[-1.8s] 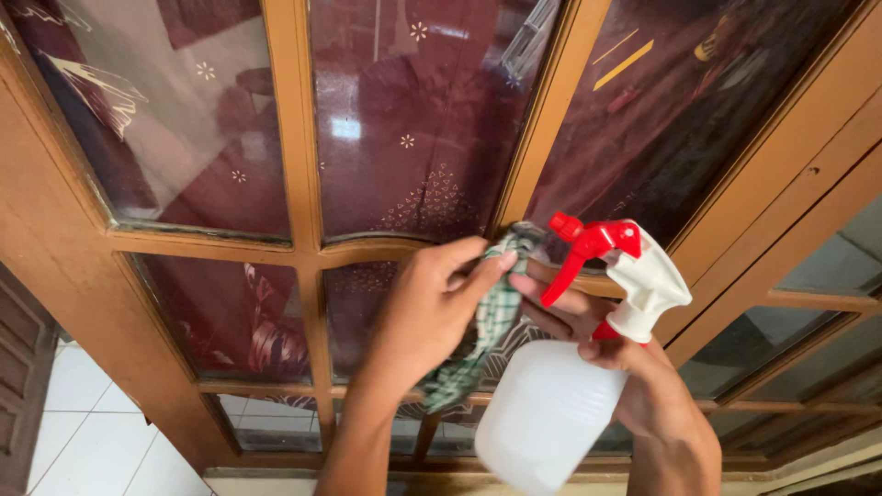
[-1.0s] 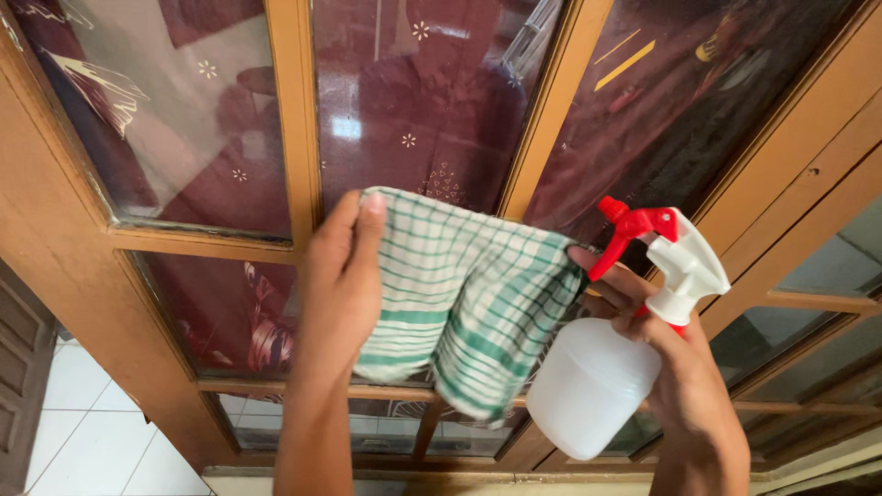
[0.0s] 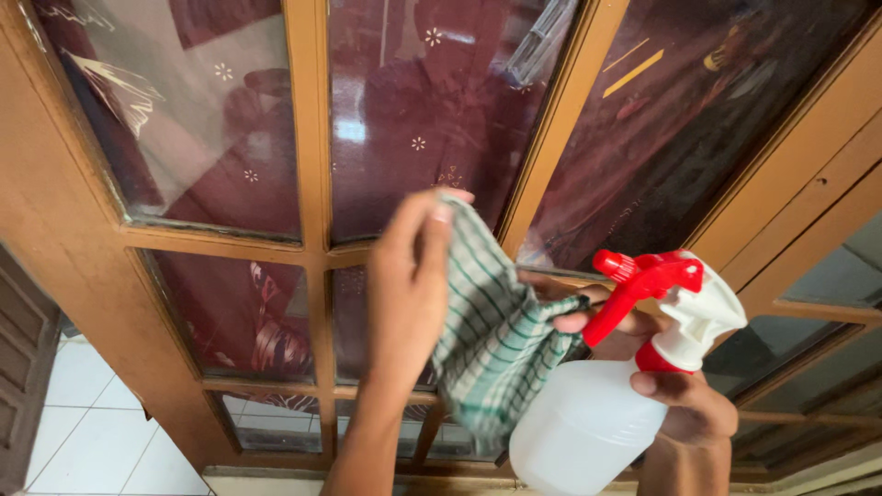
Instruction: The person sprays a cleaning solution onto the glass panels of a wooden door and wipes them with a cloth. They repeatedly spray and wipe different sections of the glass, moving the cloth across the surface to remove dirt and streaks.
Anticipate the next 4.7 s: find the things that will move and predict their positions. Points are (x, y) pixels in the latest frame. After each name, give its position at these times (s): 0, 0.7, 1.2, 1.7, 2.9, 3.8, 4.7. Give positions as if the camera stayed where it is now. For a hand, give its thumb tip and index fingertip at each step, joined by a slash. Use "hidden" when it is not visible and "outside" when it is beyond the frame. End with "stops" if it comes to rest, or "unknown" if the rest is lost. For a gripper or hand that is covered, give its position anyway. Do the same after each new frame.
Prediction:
white spray bottle with red trigger: (620, 389) (616, 394) (592, 389) (599, 363) (597, 370) (589, 383) (608, 375)
green and white checkered cloth: (493, 331) (502, 358) (481, 368) (509, 312) (496, 279) (484, 309) (512, 319)
left hand: (441, 211)/(461, 200) (522, 286)/(534, 242) (503, 286)/(523, 256) (504, 292)/(486, 251) (488, 288)/(489, 248) (484, 290)/(504, 241) (484, 305)/(485, 247)
right hand: (650, 388)/(635, 267) (623, 397)/(590, 276) (611, 385)/(574, 271) (613, 353)/(573, 277) (603, 369)/(584, 275) (618, 363)/(555, 294) (625, 367)/(579, 277)

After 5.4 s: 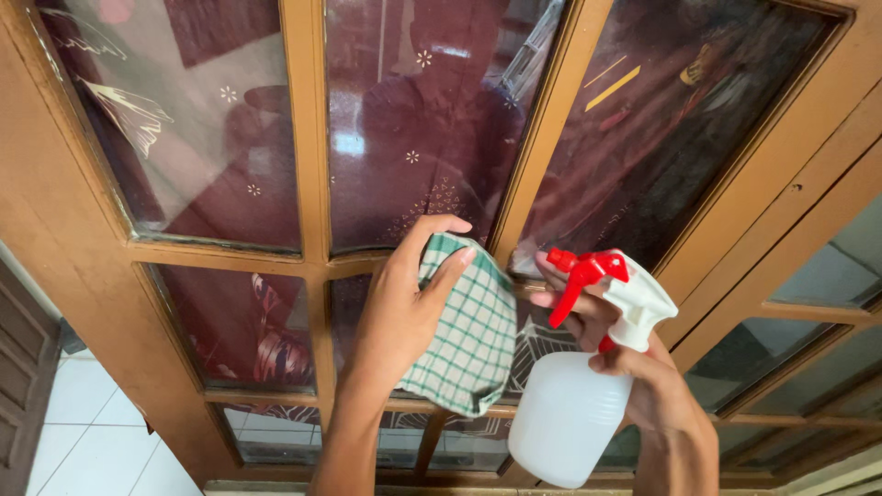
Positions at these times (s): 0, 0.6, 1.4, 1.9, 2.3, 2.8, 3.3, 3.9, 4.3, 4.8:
white spray bottle with red trigger: (593, 375) (555, 397) (476, 361) (472, 363) (419, 382) (419, 382) (412, 384) (447, 344) (434, 363) (463, 323)
green and white checkered cloth: (466, 328) (471, 365) (517, 284) (528, 299) (574, 286) (596, 286) (628, 281) (738, 264) (795, 268) (777, 55)
left hand: (469, 253)/(460, 227) (486, 309)/(514, 243) (504, 281)/(498, 266) (512, 294)/(520, 275) (457, 314)/(479, 304) (448, 306)/(474, 295) (434, 309)/(460, 300) (433, 282)/(460, 264) (445, 293)/(469, 287) (467, 269)/(476, 240)
right hand: (611, 375)/(559, 274) (547, 386)/(530, 303) (524, 343)/(508, 279) (540, 279)/(512, 281) (633, 273)/(602, 267) (684, 267)/(644, 258) (721, 269)/(680, 259) (837, 302)/(786, 248) outside/(854, 243) (670, 101)/(751, 25)

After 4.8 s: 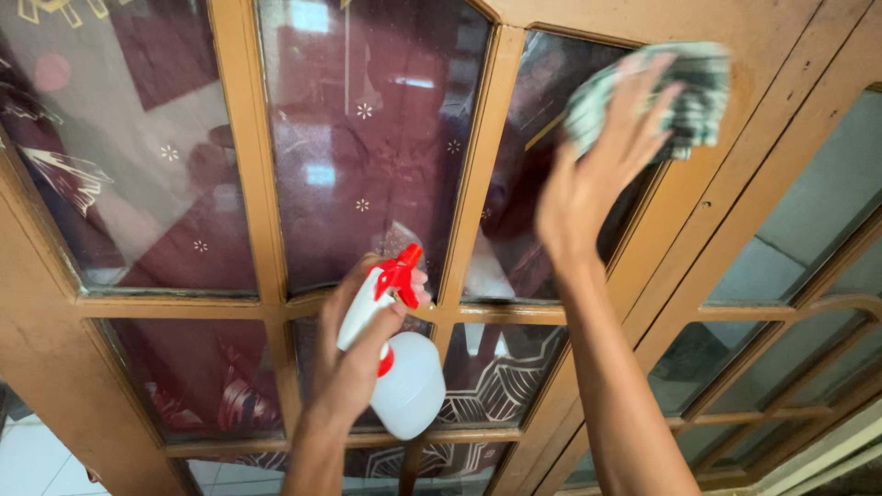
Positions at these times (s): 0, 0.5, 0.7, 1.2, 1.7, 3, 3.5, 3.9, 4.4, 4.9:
white spray bottle with red trigger: (397, 358) (454, 351) (454, 340) (445, 336) (447, 339) (443, 342) (461, 343) (452, 342) (449, 342) (456, 345)
green and white checkered cloth: (650, 99) (570, 104) (543, 122) (548, 82) (629, 162) (519, 174) (570, 230) (604, 102) (561, 109) (537, 209)
left hand: (398, 305)/(406, 276) (467, 322)/(467, 278) (456, 291)/(463, 257) (452, 283)/(458, 259) (465, 278)/(468, 261) (457, 282)/(460, 261) (476, 286)/(478, 267) (467, 275)/(471, 266) (463, 277)/(465, 265) (470, 280)/(470, 264)
right hand: (573, 139)/(627, 75) (506, 163)/(549, 84) (497, 196)/(500, 121) (489, 151)/(504, 73) (558, 207)/(601, 150) (457, 231)/(488, 160) (511, 262)/(550, 209) (525, 131)/(589, 77) (498, 168)/(538, 97) (482, 261)/(496, 198)

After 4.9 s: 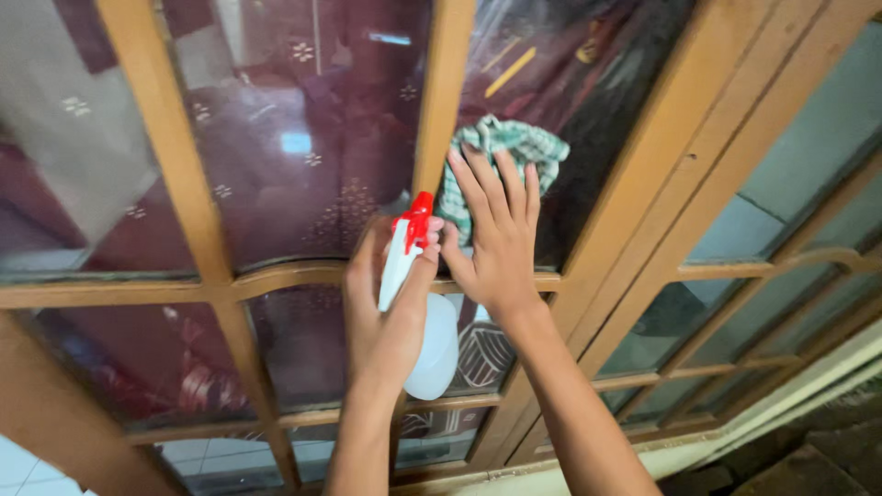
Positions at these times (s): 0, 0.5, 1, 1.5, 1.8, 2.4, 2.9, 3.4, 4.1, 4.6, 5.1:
white spray bottle with red trigger: (420, 311) (435, 313) (430, 316) (418, 316) (410, 314) (411, 308) (427, 313) (411, 312) (378, 305) (417, 315) (398, 308)
green and white checkered cloth: (504, 165) (575, 135) (589, 108) (514, 53) (506, 98) (532, 38) (564, 231) (538, 28) (509, 45) (540, 49) (525, 222)
left hand: (433, 241)/(433, 225) (453, 250)/(454, 238) (451, 253)/(453, 239) (434, 245)/(435, 239) (424, 243)/(425, 233) (424, 240)/(424, 226) (444, 242)/(444, 234) (420, 240)/(419, 225) (388, 236)/(391, 220) (438, 255)/(444, 234) (412, 246)/(414, 219)
right hand: (448, 223)/(461, 153) (510, 182)/(552, 119) (519, 150)/(579, 79) (455, 128)/(475, 38) (451, 168)/(499, 74) (473, 107)/(500, 4) (515, 264)/(553, 209) (459, 90)/outside (447, 124)/(468, 34) (477, 131)/(501, 28) (473, 258)/(515, 198)

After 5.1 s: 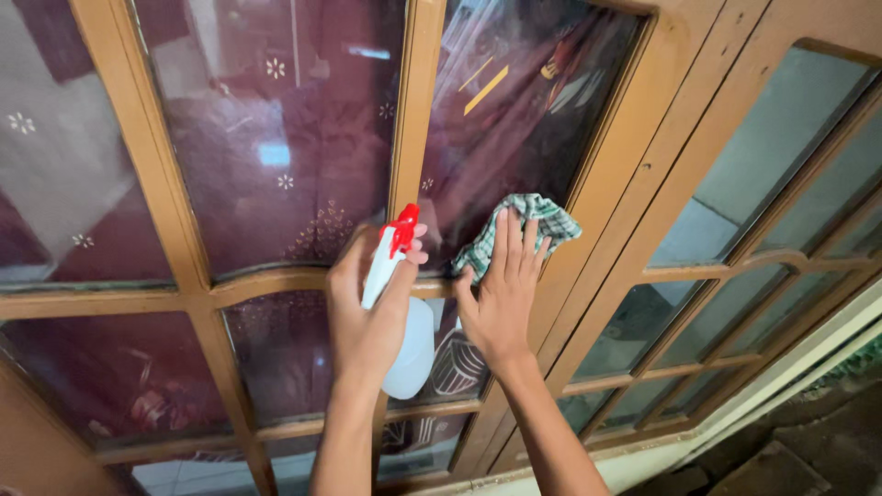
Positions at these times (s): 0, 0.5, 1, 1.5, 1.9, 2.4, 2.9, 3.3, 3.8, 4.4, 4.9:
white spray bottle with red trigger: (400, 314) (388, 303) (370, 302) (373, 309) (375, 311) (364, 311) (362, 308) (347, 304) (351, 305) stops
green and white checkered cloth: (518, 231) (497, 77) (493, 114) (473, 158) (538, 42) (525, 187) (496, 80) (485, 171) (469, 145) (482, 52) (476, 91)
left hand: (413, 254)/(415, 229) (395, 236)/(394, 221) (374, 234)/(372, 215) (382, 239)/(380, 219) (391, 238)/(392, 225) (379, 238)/(382, 226) (373, 241)/(374, 226) (354, 234)/(351, 223) (358, 237)/(359, 224) (365, 240)/(364, 226) (364, 242)/(363, 224)
right hand: (469, 266)/(509, 209) (437, 135)/(462, 63) (434, 163)/(458, 97) (423, 204)/(438, 133) (487, 110)/(512, 14) (482, 220)/(513, 162) (438, 131)/(474, 68) (434, 214)/(461, 155) (417, 193)/(431, 125) (437, 116)/(475, 44) (424, 149)/(457, 84)

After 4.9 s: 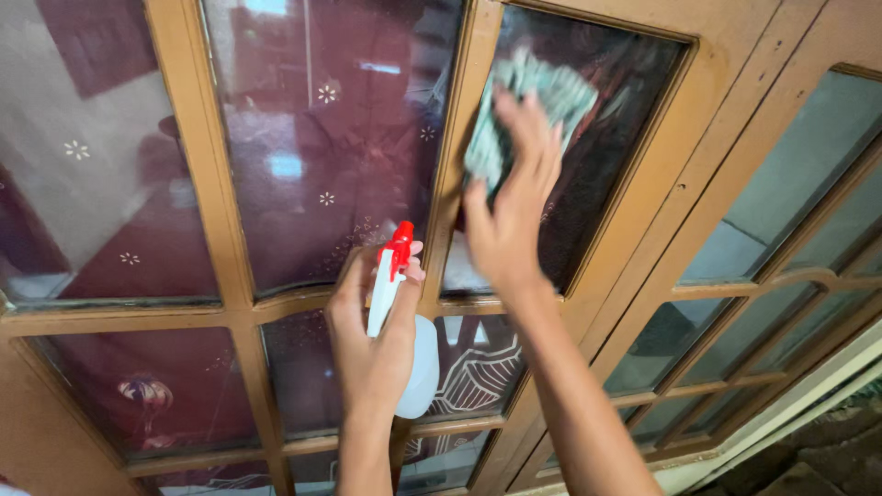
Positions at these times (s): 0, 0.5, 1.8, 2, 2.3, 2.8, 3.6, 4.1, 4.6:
white spray bottle with red trigger: (405, 333) (408, 335) (412, 326) (411, 329) (419, 334) (419, 337) (436, 337) (449, 337) (445, 327)
green and white checkered cloth: (526, 113) (530, 222) (539, 63) (526, 70) (595, 118) (509, 93) (520, 115) (508, 194) (561, 211)
left hand: (414, 264)/(411, 246) (419, 263)/(415, 249) (429, 260)/(423, 254) (425, 264)/(422, 252) (435, 272)/(435, 252) (434, 292)/(438, 265) (450, 298)/(453, 271) (467, 297)/(465, 267) (464, 291)/(463, 260)
right hand: (473, 171)/(507, 106) (489, 264)/(499, 215) (479, 132)/(502, 52) (480, 139)/(490, 50) (532, 165)/(589, 93) (445, 158)/(474, 74) (461, 183)/(483, 110) (465, 257)/(486, 186) (487, 243)/(560, 184)

